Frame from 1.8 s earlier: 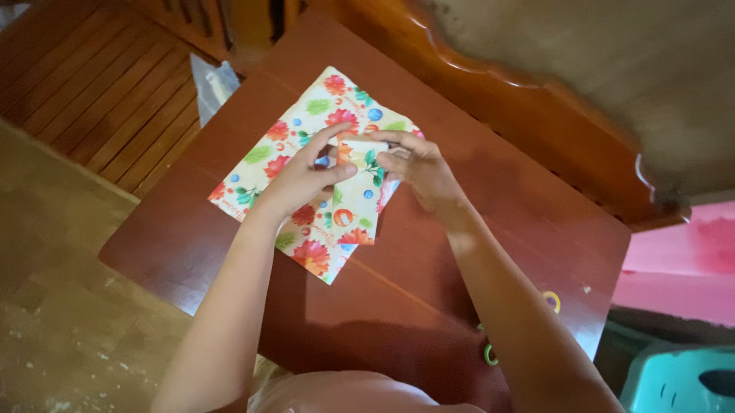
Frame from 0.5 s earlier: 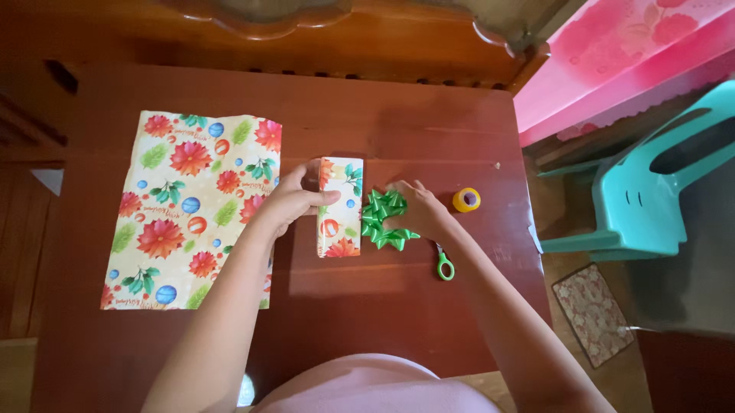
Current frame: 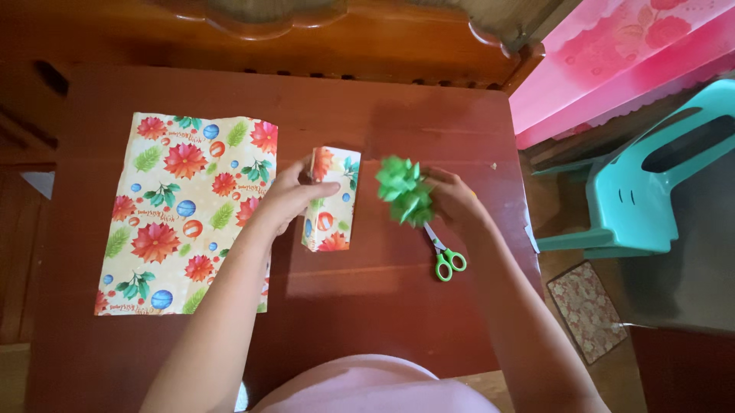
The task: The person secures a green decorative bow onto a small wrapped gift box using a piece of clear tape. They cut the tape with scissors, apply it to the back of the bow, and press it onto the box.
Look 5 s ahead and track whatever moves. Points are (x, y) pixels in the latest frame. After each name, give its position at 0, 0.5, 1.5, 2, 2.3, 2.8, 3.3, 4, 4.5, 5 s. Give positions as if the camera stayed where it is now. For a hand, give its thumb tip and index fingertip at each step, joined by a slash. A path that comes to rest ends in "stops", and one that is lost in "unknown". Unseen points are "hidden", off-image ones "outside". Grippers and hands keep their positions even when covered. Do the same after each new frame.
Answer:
small gift box wrapped in floral paper: (332, 200) (353, 190) (372, 203) (378, 194) (373, 180) (372, 167) (371, 175) (363, 194) (368, 181) (367, 178)
green ribbon bow: (405, 192) (428, 155) (388, 148) (380, 151) (370, 158) (367, 165) (368, 162) (350, 141) (377, 127) (376, 119)
left hand: (337, 189)/(321, 159) (371, 176)/(341, 116) (362, 190)/(358, 123) (355, 168)/(349, 125) (363, 172)/(351, 114) (363, 174)/(341, 106) (368, 178)/(350, 109) (342, 151)/(333, 132) (359, 136)/(324, 102) (390, 159)/(367, 138)
right hand: (419, 183)/(409, 173) (441, 150)/(419, 142) (399, 158)/(416, 118) (389, 170)/(423, 95) (377, 171)/(428, 93) (375, 184)/(418, 98) (376, 174)/(431, 97) (380, 205)/(379, 137) (381, 206)/(379, 157) (378, 205)/(383, 157)

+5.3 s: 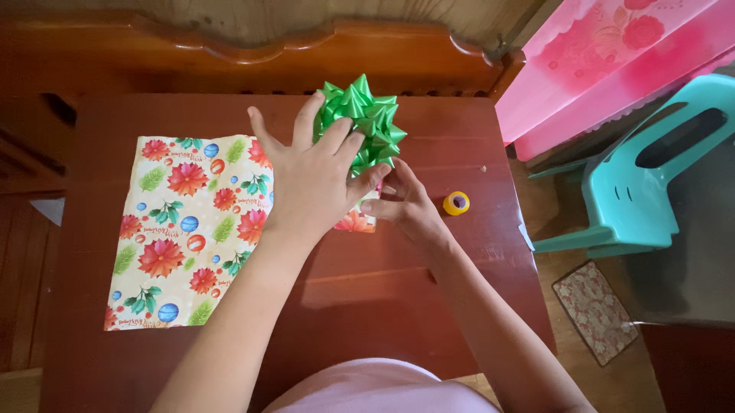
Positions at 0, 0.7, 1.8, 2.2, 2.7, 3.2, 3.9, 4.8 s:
small gift box wrapped in floral paper: (357, 182) (360, 182) (366, 172) (363, 168) (362, 165) (368, 163) (371, 144) (374, 159)
green ribbon bow: (359, 123) (364, 124) (370, 117) (368, 117) (367, 115) (372, 118) (371, 143) (370, 173)
left hand: (384, 171)/(354, 140) (387, 168)/(349, 119) (360, 193)/(336, 150) (352, 195)/(346, 157) (353, 192)/(339, 153) (361, 192)/(343, 153) (361, 194)/(344, 151) (349, 199)/(344, 152)
right hand: (366, 208)/(373, 155) (372, 204)/(368, 155) (380, 191)/(376, 155) (378, 187)/(377, 158) (376, 184)/(379, 156) (366, 191)/(382, 157) (365, 191)/(391, 150) (383, 194)/(384, 170)

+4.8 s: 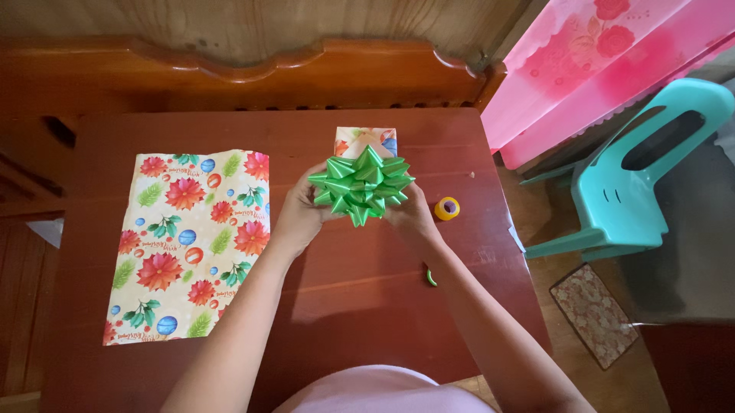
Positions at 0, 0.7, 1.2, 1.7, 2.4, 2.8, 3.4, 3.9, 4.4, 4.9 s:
small gift box wrapped in floral paper: (365, 170) (360, 175) (363, 172) (363, 166) (360, 140) (362, 142) (358, 149) (358, 161) (357, 170) (356, 175)
green ribbon bow: (362, 184) (358, 116) (360, 113) (363, 113) (356, 136) (357, 138) (353, 129) (355, 118) (354, 120) (355, 125)
left hand: (342, 209)/(336, 165) (351, 202)/(344, 163) (354, 198)/(345, 164) (360, 197)/(348, 144) (354, 191)/(343, 152) (353, 192)/(342, 158) (351, 189)/(338, 152) (348, 193)/(332, 145) (345, 204)/(336, 159) (345, 209)/(336, 163)
right hand: (375, 204)/(374, 181) (374, 191)/(371, 170) (380, 185)/(373, 170) (377, 183)/(375, 163) (375, 169)/(374, 143) (375, 170)/(376, 144) (371, 176)/(372, 152) (371, 177)/(368, 157) (372, 182)/(366, 161) (372, 186)/(366, 168)

